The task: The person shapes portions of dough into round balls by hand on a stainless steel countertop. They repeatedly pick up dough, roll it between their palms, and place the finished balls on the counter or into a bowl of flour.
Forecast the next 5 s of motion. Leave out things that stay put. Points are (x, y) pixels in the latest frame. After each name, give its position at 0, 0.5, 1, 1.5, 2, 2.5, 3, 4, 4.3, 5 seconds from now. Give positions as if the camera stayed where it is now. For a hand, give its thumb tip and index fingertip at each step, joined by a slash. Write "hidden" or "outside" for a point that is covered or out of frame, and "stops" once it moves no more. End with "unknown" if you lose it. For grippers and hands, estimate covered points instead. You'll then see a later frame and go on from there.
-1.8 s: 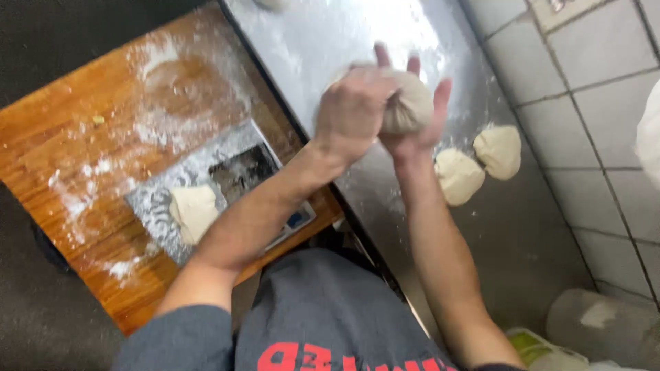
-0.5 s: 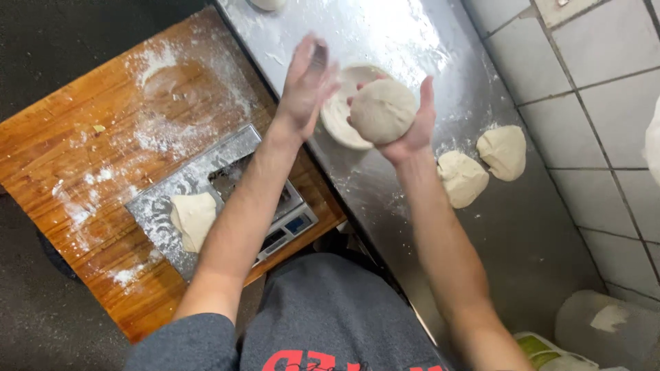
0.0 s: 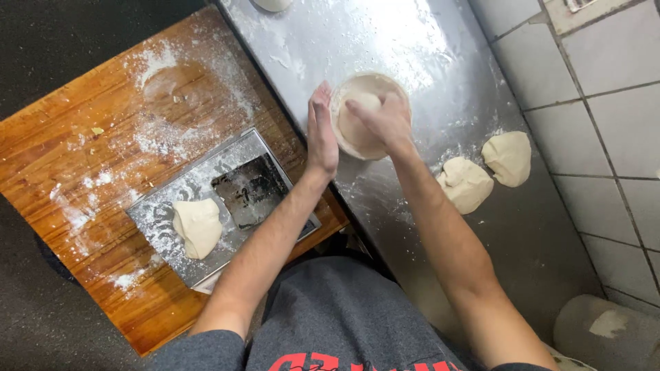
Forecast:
dough ball: (365, 111) (386, 115) outside outside stops
dough portion: (507, 158) (507, 158) (507, 158) (507, 158) (507, 158) (507, 158) (507, 158) (569, 172) (500, 162) (405, 126)
left hand: (317, 101)/(323, 85) (321, 121)/(330, 101) (325, 126)/(326, 110) (330, 120)/(329, 107) (329, 119)/(327, 112) (389, 25)/(387, 10) (462, 93)/(447, 57) (601, 161)/(588, 159) (535, 146)/(493, 116) (357, 69)/(414, 91)
right hand: (343, 108)/(374, 102) (384, 86)/(380, 91) outside (441, 6)/outside (373, 115)/(374, 122) (425, 51)/(377, 43) (463, 138)/(464, 124) (609, 206)/(604, 190) (533, 163)/(527, 151) (442, 103)/(437, 105)

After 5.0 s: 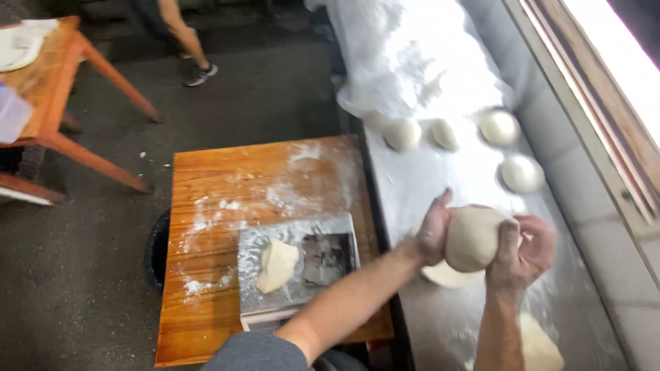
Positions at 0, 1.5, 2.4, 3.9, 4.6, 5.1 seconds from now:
dough portion: (476, 238) (451, 234) (447, 217) (502, 243) (474, 237) (476, 220)
left hand: (449, 188)/(489, 215) (403, 191)/(454, 207) (424, 196)/(461, 196) (508, 252)/(523, 227) (484, 234)/(489, 230) (489, 251)/(497, 237)
right hand: (511, 221)/(506, 223) (490, 223)/(468, 222) (521, 210)/(525, 205) (533, 245)/(504, 205) (521, 229)/(488, 196) (504, 222)/(473, 193)

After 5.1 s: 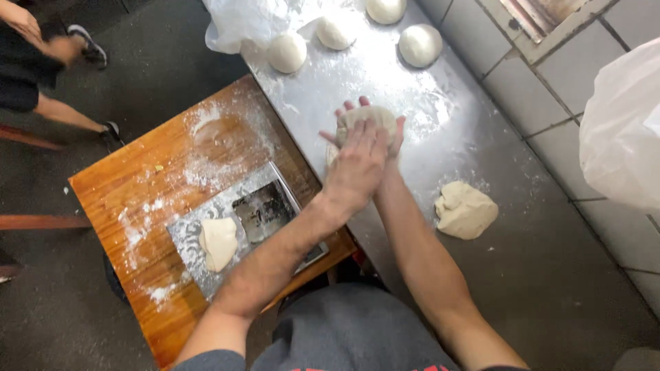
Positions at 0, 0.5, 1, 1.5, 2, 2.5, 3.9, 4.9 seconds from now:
dough portion: (369, 128) (371, 140) (377, 145) (371, 152) (376, 144) (374, 143) (370, 149) (367, 153)
left hand: (382, 155)/(384, 138) (382, 155)/(383, 141) (380, 155)/(362, 122) (374, 158)/(367, 127) (371, 159)/(367, 149) (383, 153)/(384, 145) (384, 151)/(380, 143) (364, 150)/(357, 126)
right hand: (398, 118)/(360, 100) (401, 122)/(362, 102) (401, 133)/(367, 111) (408, 131)/(370, 113) (409, 126)/(373, 108) (411, 119)/(373, 100) (405, 133)/(365, 112) (398, 141)/(356, 135)

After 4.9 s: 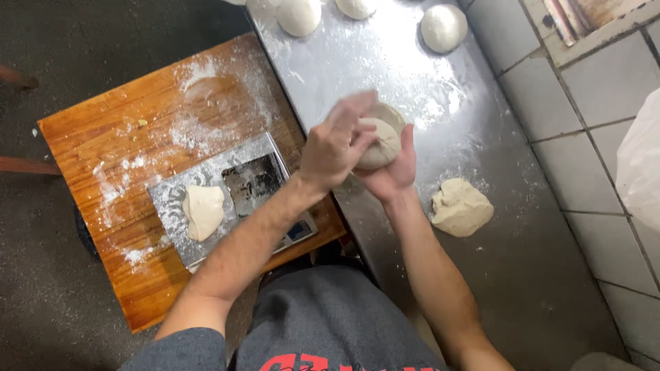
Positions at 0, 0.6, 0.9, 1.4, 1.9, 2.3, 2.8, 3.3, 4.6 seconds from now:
dough portion: (376, 137) (362, 143) (355, 144) (374, 114) (377, 48) stops
dough portion: (461, 207) (461, 207) (461, 207) (461, 207) (461, 207) (461, 207) (461, 207) (463, 204) (485, 228)
dough ball: (357, 5) (357, 5) (357, 5) (357, 5) (357, 5) outside outside hidden (361, 8)
left hand: (375, 134)/(374, 106) (307, 118)/(313, 117) (303, 130)/(316, 128) (311, 106)/(328, 90) (334, 20)/(350, 21) outside (391, 22)/(375, 9) (453, 214)/(455, 179) (452, 102)/(440, 98)
right hand: (411, 128)/(367, 116) (395, 124)/(389, 129) (335, 138)/(366, 133) (384, 85)/(371, 95) (413, 18)/(405, 28) (404, 57)/(406, 61) (458, 151)/(457, 149) (493, 204)/(498, 207) (454, 141)/(435, 130)

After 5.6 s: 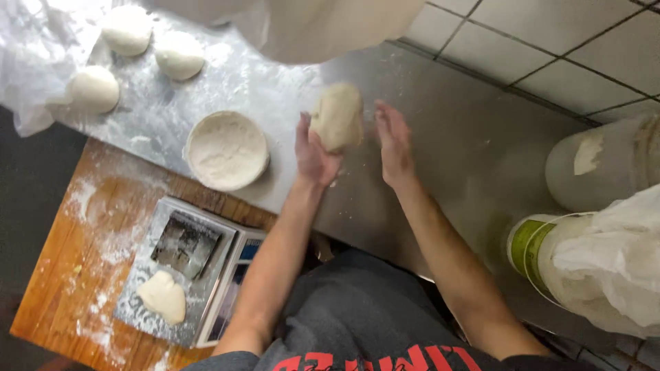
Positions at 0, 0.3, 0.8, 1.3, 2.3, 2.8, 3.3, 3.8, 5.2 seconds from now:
dough portion: (337, 118) (296, 121) (194, 135) (169, 140) (156, 155) (117, 174) (116, 173) (122, 174) (212, 127)
left hand: (302, 113)/(337, 100) (276, 107)/(232, 94) (200, 120)/(178, 105) (172, 113)/(139, 103) (91, 141)/(134, 122) (72, 154)/(95, 140) (58, 170)/(87, 134) (87, 180)/(125, 121) (230, 129)/(218, 114)
right hand: (381, 111)/(372, 104) (324, 89)/(289, 91) (231, 104)/(218, 119) (188, 94)/(170, 116) (204, 110)/(186, 119) (153, 141)/(160, 144) (157, 130)/(151, 124) (140, 126)/(160, 120) (255, 89)/(211, 87)

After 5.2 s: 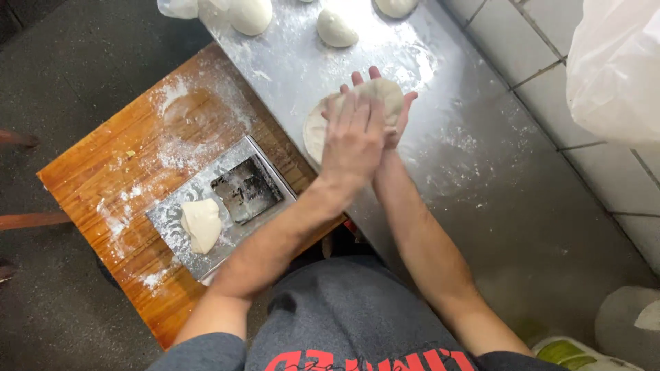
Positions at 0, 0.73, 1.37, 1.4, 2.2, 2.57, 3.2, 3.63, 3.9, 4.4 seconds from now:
dough portion: (371, 108) (367, 110) (373, 106) (371, 103) (372, 116) (376, 120) (372, 119) (375, 121) (368, 107) (373, 121)
left hand: (383, 118)/(385, 100) (371, 108)/(354, 84) (381, 123)/(381, 116) (386, 123)/(383, 115) (372, 128)/(371, 115) (376, 117)/(370, 119) (397, 131)/(385, 99) (384, 123)/(376, 96) (390, 126)/(394, 113) (388, 130)/(389, 111)
right hand: (414, 92)/(371, 67) (414, 85)/(391, 60) (404, 78)/(361, 60) (400, 82)/(359, 63) (408, 92)/(369, 66) (410, 91)/(375, 65) (402, 108)/(368, 83) (401, 99)/(360, 82) (406, 88)/(362, 67) (406, 100)/(366, 85)

